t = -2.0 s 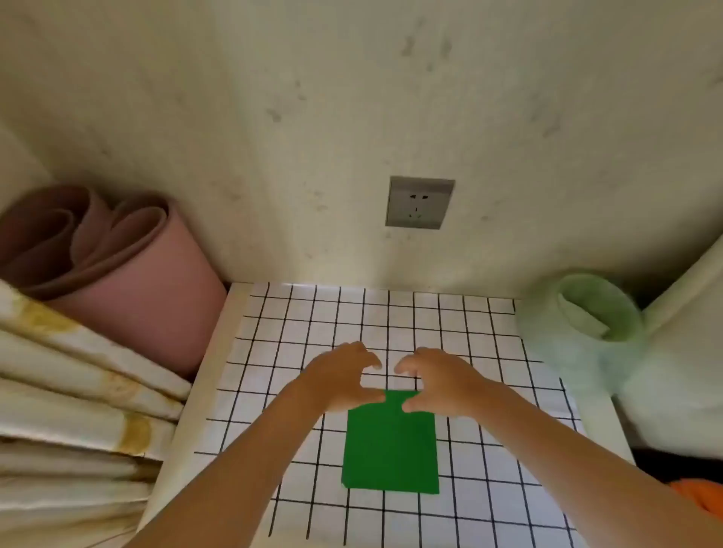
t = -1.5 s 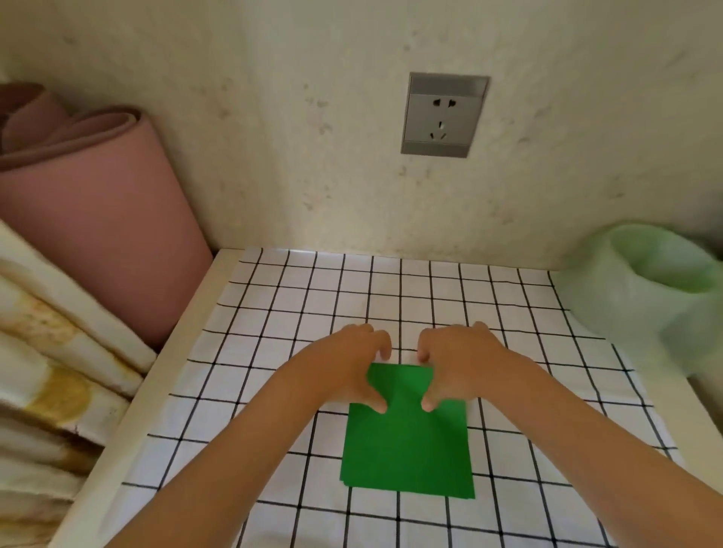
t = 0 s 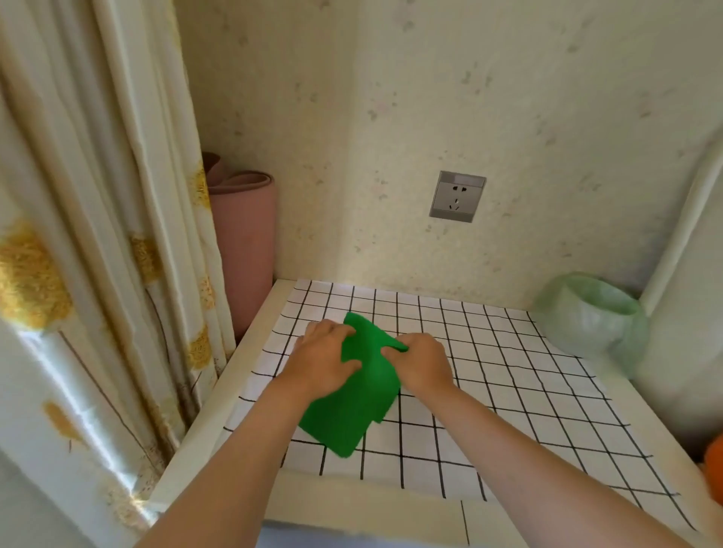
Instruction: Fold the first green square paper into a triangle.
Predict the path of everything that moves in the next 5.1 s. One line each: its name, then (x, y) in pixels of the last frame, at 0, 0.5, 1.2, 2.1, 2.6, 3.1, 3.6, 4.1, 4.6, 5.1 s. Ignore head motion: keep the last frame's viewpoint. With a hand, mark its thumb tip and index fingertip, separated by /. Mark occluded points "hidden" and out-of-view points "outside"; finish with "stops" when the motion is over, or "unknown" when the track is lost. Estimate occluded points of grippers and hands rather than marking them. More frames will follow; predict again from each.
green square paper sheet: (371, 364) (471, 383) (507, 419) (498, 378) (488, 365) (487, 366) (485, 373) (487, 389) (476, 404) (473, 405)
stack of green square papers: (342, 409) (323, 392) stops
left hand: (361, 358)/(352, 322) (442, 408)/(463, 362) (478, 427)/(475, 432) (474, 367)/(465, 375) (468, 353)/(476, 343) (467, 348)/(463, 324) (470, 353)/(470, 335) (469, 362)/(470, 348) (458, 386)/(445, 363) (464, 388)/(467, 382)
right hand: (386, 349)/(388, 364) (485, 381)/(487, 381) (474, 383)/(471, 362) (485, 341)/(475, 351) (485, 350)/(483, 360) (484, 351)/(479, 357) (482, 354)/(489, 373) (479, 365)/(474, 364) (476, 388)/(467, 390) (465, 381)/(464, 367)

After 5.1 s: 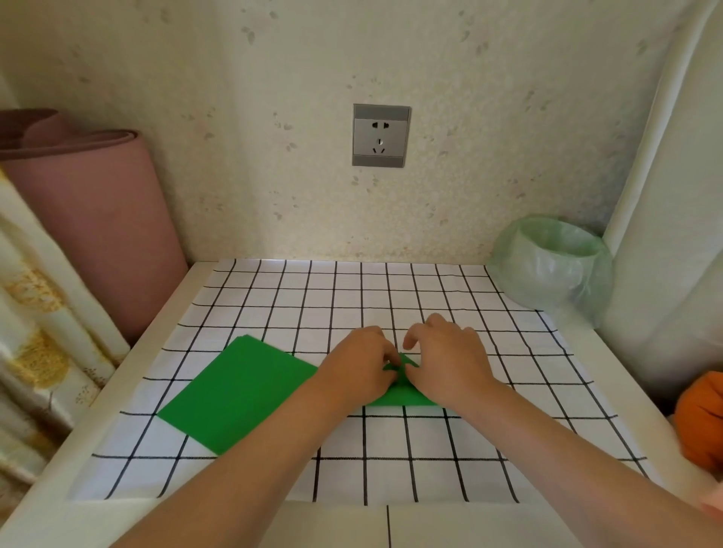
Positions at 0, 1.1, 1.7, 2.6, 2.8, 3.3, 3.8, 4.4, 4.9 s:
green square paper sheet: (402, 388) (393, 384) (405, 390) (399, 397) (398, 391) (417, 392) (429, 396) (429, 382) (413, 379)
left hand: (399, 366)/(405, 357) (398, 435)/(398, 440) (403, 444)/(405, 428) (352, 432)/(346, 391) (415, 448)/(416, 418) (454, 451)/(448, 402) (426, 420)/(430, 379) (418, 375)/(425, 375) (417, 346)/(421, 348)
right hand: (401, 357)/(402, 340) (407, 376)/(402, 359) (438, 430)/(423, 430) (434, 429)/(425, 436) (433, 430)/(422, 432) (487, 434)/(479, 438) (476, 411)/(472, 391) (445, 378)/(435, 383) (427, 352)/(423, 355)

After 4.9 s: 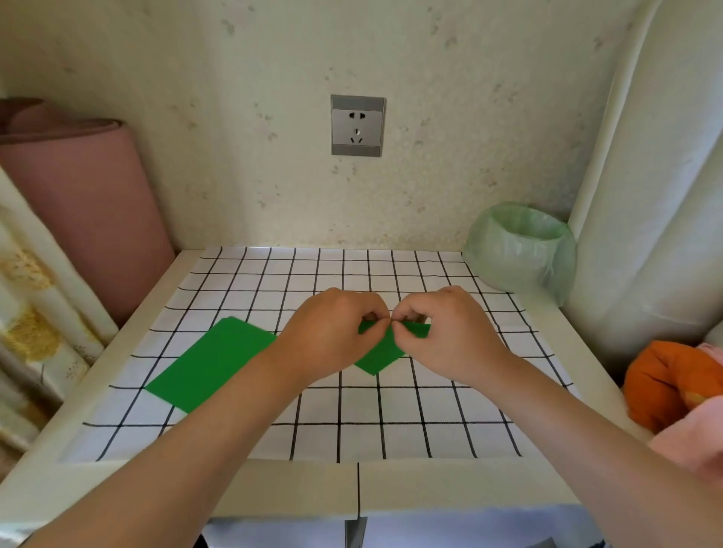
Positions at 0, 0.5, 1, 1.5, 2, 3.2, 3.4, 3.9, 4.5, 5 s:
green square paper sheet: (382, 348) (375, 347) (346, 314) (371, 333) (375, 320) (354, 319) (351, 295) (363, 307) (372, 315) (385, 324)
left hand: (385, 318)/(389, 320) (380, 312)/(381, 317) (338, 289)/(341, 297) (372, 306)/(377, 314) (306, 309)/(309, 317) (338, 299)/(350, 306) (346, 304)/(356, 296) (352, 291)/(364, 292) (358, 301)/(357, 276) (346, 324)/(358, 298)
right hand: (394, 324)/(391, 327) (406, 321)/(402, 327) (437, 300)/(436, 306) (387, 306)/(381, 313) (410, 291)/(403, 295) (371, 347)/(367, 325) (374, 309)/(372, 312) (385, 304)/(388, 314) (392, 306)/(385, 303) (401, 311)/(391, 311)

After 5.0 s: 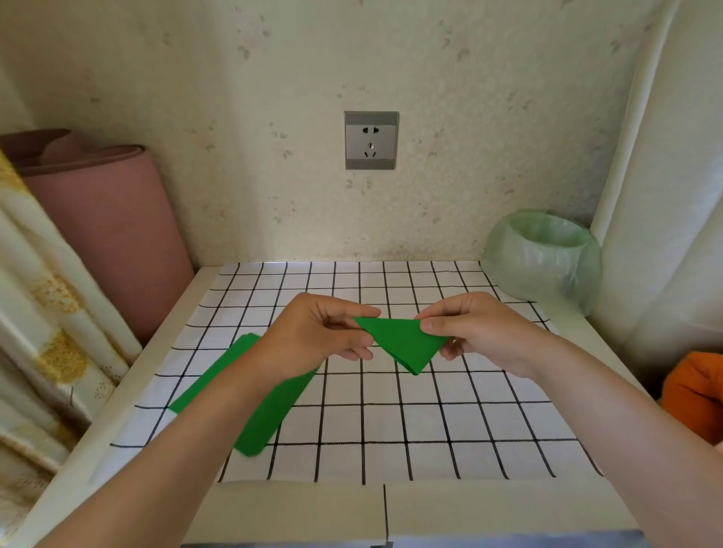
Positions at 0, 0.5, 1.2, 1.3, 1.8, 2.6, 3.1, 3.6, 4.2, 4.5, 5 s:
green square paper sheet: (407, 340) (404, 361) (395, 383) (399, 388) (405, 381) (421, 377) (421, 374) (403, 382) (408, 385) (404, 364) (408, 350)
left hand: (367, 341)/(379, 314) (369, 348)/(376, 340) (371, 367)/(382, 360) (369, 371)/(393, 374) (415, 389)/(398, 376) (413, 391)/(433, 375) (420, 398)/(435, 382) (395, 425)/(410, 415) (410, 405)/(408, 375) (397, 358)/(397, 371) (373, 392)/(376, 382)
right hand: (423, 326)/(412, 327) (414, 344)/(407, 346) (396, 365)/(395, 358) (396, 365)/(396, 363) (418, 384)/(415, 391) (461, 379)/(441, 366) (455, 389)/(436, 382) (449, 380)/(437, 387) (428, 388)/(417, 373) (411, 358)/(407, 368) (415, 328)/(410, 328)

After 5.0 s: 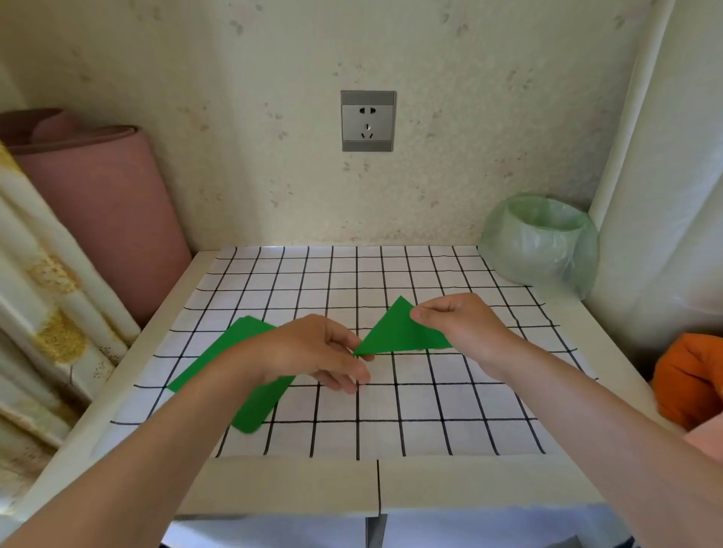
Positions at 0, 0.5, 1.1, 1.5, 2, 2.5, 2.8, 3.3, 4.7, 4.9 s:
green square paper sheet: (402, 331) (382, 356) (389, 340) (383, 353) (386, 367) (345, 341) (374, 351) (379, 330) (387, 320) (375, 299)
left hand: (367, 371)/(370, 363) (376, 329)/(379, 330) (379, 336)/(382, 347) (382, 327)/(382, 332) (384, 326)/(382, 338) (337, 306)/(337, 318) (378, 313)/(377, 324) (353, 301)/(358, 308) (368, 306)/(371, 296) (351, 288)/(357, 288)
right hand: (410, 310)/(405, 310) (385, 329)/(382, 331) (396, 307)/(388, 316) (389, 318)/(384, 325) (389, 335)/(387, 343) (428, 324)/(422, 334) (395, 327)/(390, 333) (403, 308)/(395, 313) (392, 291)/(386, 291) (394, 292)/(389, 291)

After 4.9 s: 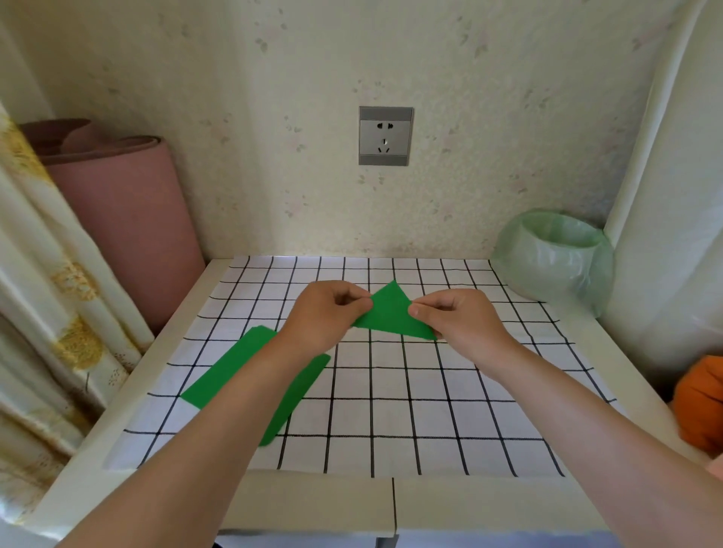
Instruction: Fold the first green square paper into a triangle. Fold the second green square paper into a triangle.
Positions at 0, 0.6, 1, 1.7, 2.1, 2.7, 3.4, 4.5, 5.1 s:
green square paper sheet: (392, 313) (384, 281) (378, 258) stops
green square paper sheet: hidden hidden hidden hidden hidden (260, 380) (282, 371) (376, 349) (392, 323)
left hand: (368, 301)/(374, 301) (354, 292)/(359, 289) (349, 275)/(349, 254) (345, 271)/(350, 264) (309, 317)/(317, 301) (260, 414)/(255, 353) (237, 386)/(265, 333) (363, 355)/(374, 352) (353, 303)/(351, 305)
right hand: (410, 306)/(406, 305) (413, 285)/(409, 288) (405, 260)/(399, 264) (396, 264)/(400, 253) (326, 323)/(318, 311) (260, 417)/(265, 364) (326, 360)/(297, 326) (390, 337)/(386, 343) (437, 325)/(425, 312)

